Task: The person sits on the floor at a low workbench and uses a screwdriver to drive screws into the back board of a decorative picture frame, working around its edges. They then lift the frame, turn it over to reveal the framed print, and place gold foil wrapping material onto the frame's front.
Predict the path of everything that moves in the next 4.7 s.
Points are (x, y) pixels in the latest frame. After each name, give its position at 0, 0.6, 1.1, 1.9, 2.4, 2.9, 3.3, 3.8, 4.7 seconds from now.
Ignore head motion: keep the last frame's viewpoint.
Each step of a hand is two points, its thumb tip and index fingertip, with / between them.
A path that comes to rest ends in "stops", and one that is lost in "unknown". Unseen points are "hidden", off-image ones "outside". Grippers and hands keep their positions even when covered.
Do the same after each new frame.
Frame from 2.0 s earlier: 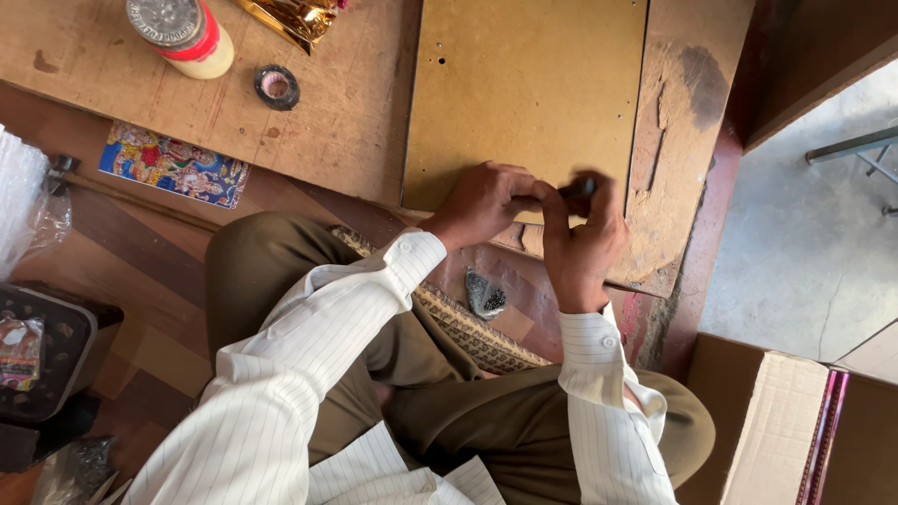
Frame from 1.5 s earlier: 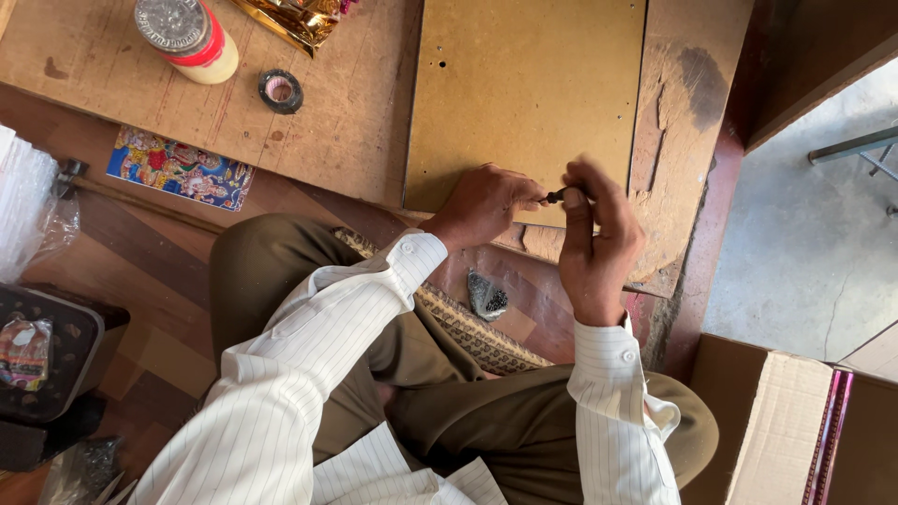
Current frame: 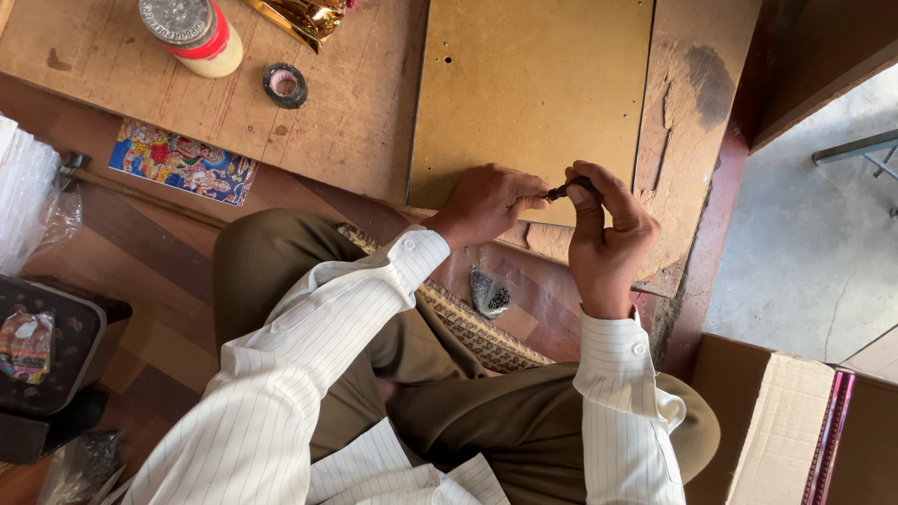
black-handled screwdriver: (565, 189) (570, 189) (566, 187) (569, 184) (567, 185) (573, 185) (586, 266) (612, 236) (601, 273)
pink picture frame with deity print: (530, 101) (530, 101) (530, 101) (530, 101) (530, 101) (530, 101) (533, 87) (536, 126) (509, 103)
left hand: (536, 199)/(543, 197) (544, 205)/(539, 201) (547, 204)/(545, 195) (547, 202)/(545, 191) (540, 196)/(546, 194) (544, 199)/(544, 192) (429, 114)/(403, 85) (463, 207)/(450, 196) (499, 290)/(497, 293)
right hand: (574, 182)/(579, 168) (570, 185)/(582, 170) (576, 181)/(583, 164) (577, 188)/(583, 168) (572, 187)/(580, 164) (569, 186)/(579, 168) (600, 227)/(602, 217) (592, 220)/(606, 223) (576, 256)/(580, 255)

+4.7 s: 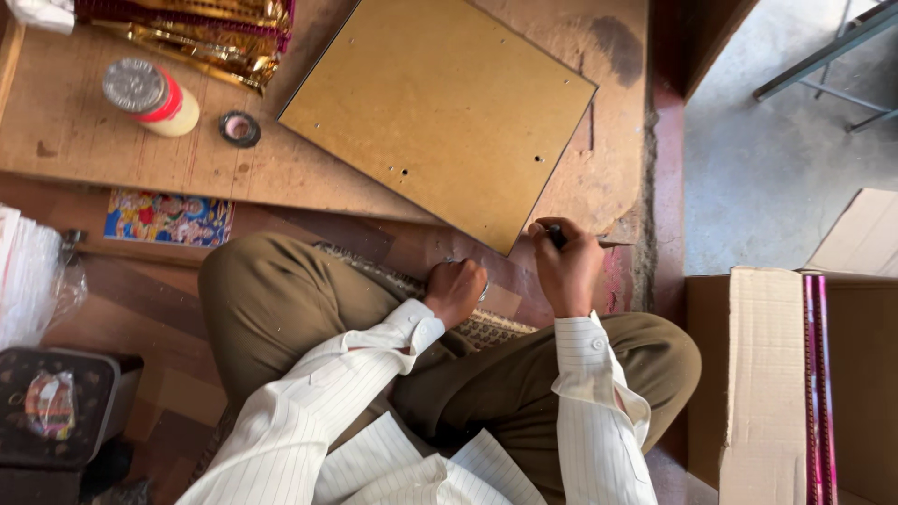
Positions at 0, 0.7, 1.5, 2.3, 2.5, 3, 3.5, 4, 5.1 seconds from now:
black-handled screwdriver: (564, 238) (561, 234) (557, 230) (504, 271) (498, 274) (536, 230) (530, 231) (564, 237) (553, 229)
left hand: (481, 280)/(479, 283) (478, 274)/(477, 275) (464, 261)/(466, 251) (471, 241)/(482, 248) (473, 241)/(485, 247) (487, 218)/(491, 236) (494, 215)/(503, 233) (490, 234)/(487, 225) (515, 194)/(509, 194)
right hand: (537, 228)/(542, 226) (537, 223)/(541, 220) (533, 218)/(536, 216) (481, 260)/(481, 249) (484, 261)/(483, 249) (519, 225)/(517, 218) (519, 226)/(517, 219) (543, 229)/(555, 222) (523, 214)/(538, 210)

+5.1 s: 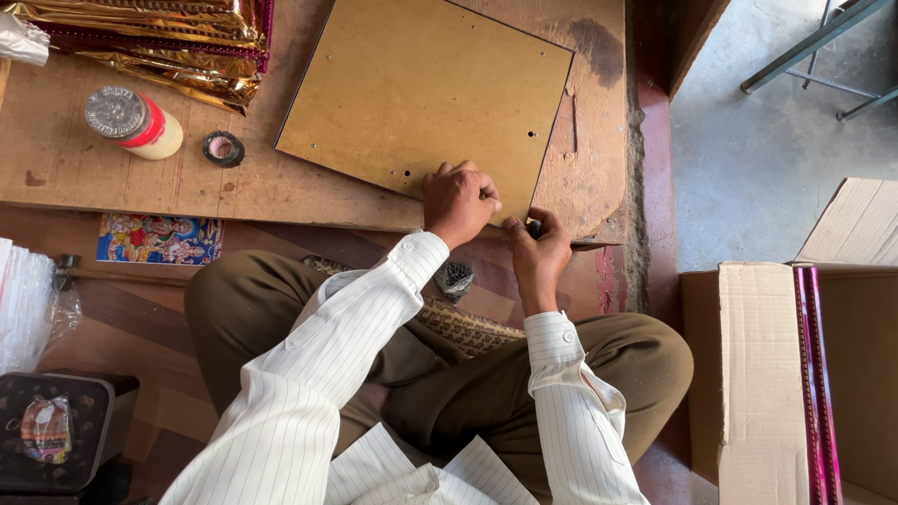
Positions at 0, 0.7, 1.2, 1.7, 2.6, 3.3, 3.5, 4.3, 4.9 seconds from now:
black-handled screwdriver: (542, 233) (550, 192) (546, 192) (536, 190) (539, 187) (540, 185) (540, 182) (542, 188) (532, 180)
left hand: (501, 199)/(494, 200) (491, 194)/(499, 197) (497, 202)/(500, 201) (508, 205)/(512, 197) (515, 205)/(514, 198) stops
right hand: (511, 219)/(526, 214) (552, 182)/(558, 150) (547, 195)/(561, 157) (536, 193)/(545, 156) (537, 191)/(544, 158) (522, 183)/(539, 171) (524, 185)/(544, 165) (523, 184)/(545, 186) (527, 177)/(532, 153)

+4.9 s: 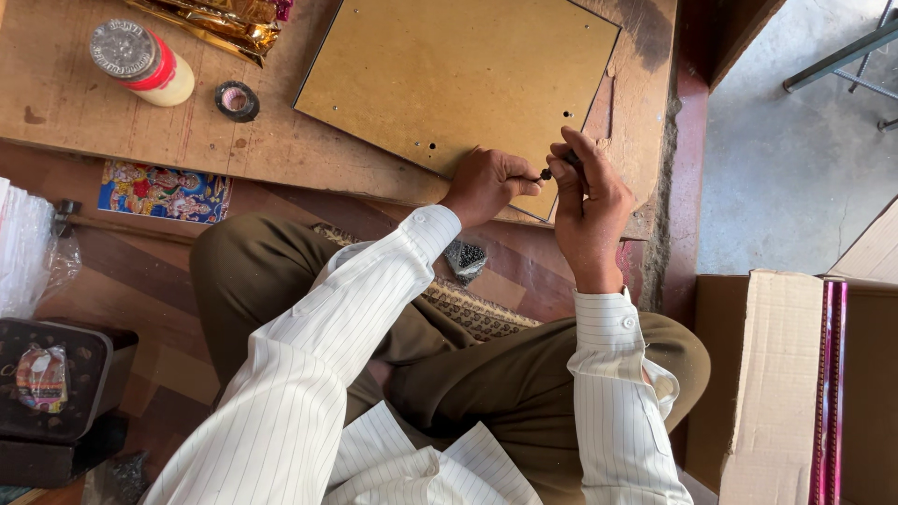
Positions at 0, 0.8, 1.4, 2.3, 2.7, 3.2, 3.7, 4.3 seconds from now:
right hand: (559, 159)/(568, 133) (552, 152)/(569, 153) (546, 155)/(568, 153) (563, 156)/(565, 143) (560, 157)/(575, 136) (560, 157)/(575, 154) (553, 154)/(575, 163) (556, 159)/(573, 166)

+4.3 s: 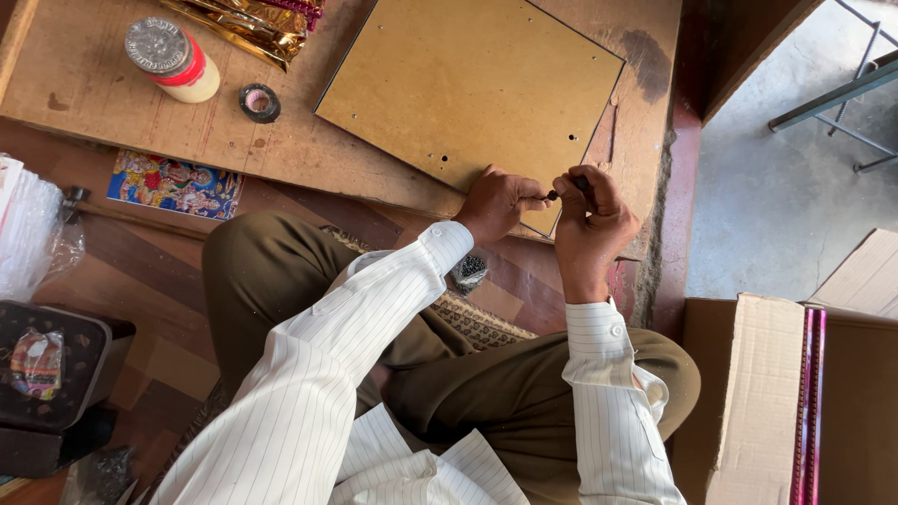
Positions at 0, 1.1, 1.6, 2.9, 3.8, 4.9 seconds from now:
black-handled screwdriver: (570, 187) (490, 278) (496, 287) stops
pink picture frame with deity print: (470, 95) (470, 95) (480, 87) (586, 108) outside (862, 431)
left hand: (555, 202)/(549, 202) (517, 201)/(518, 199) (380, 70)/(343, 63) outside/(479, 10) (654, 122)/(680, 133) (457, 179)/(466, 173)
right hand: (560, 179)/(576, 186) (485, 283)/(486, 276) (558, 210)/(581, 207) (588, 226)/(587, 195) outside outside

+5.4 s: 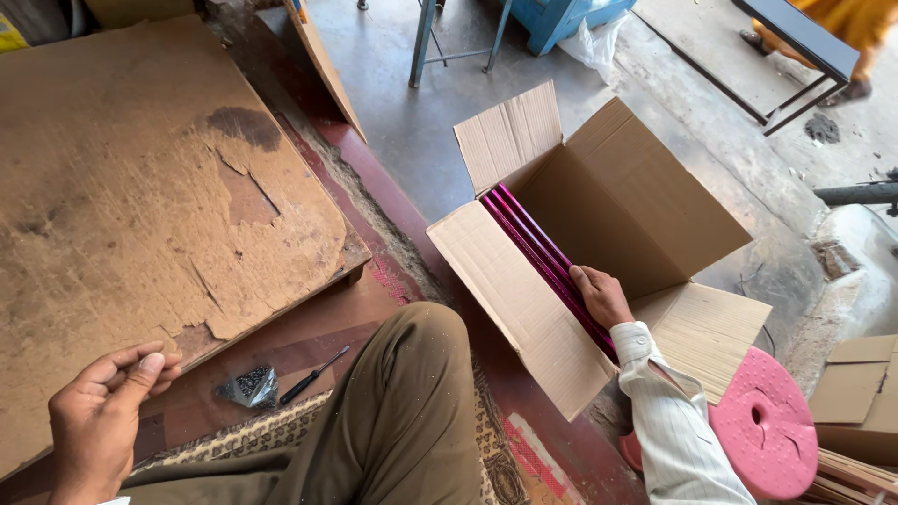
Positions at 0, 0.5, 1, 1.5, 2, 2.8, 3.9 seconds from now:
pink picture frame with deity print: (553, 260) (553, 242) (505, 264) stops
empty pink picture frame: hidden hidden hidden hidden hidden outside (168, 306)
gold foil strip: hidden hidden hidden outside outside outside (185, 226)
left hand: (153, 363)/(158, 352) (169, 355)/(175, 346) outside outside outside outside outside
right hand: (571, 267)/(569, 270) (561, 269)/(577, 259) (441, 208)/(451, 188) (262, 305)/(265, 289) (243, 302)/(248, 280) outside (265, 340)/(260, 341)

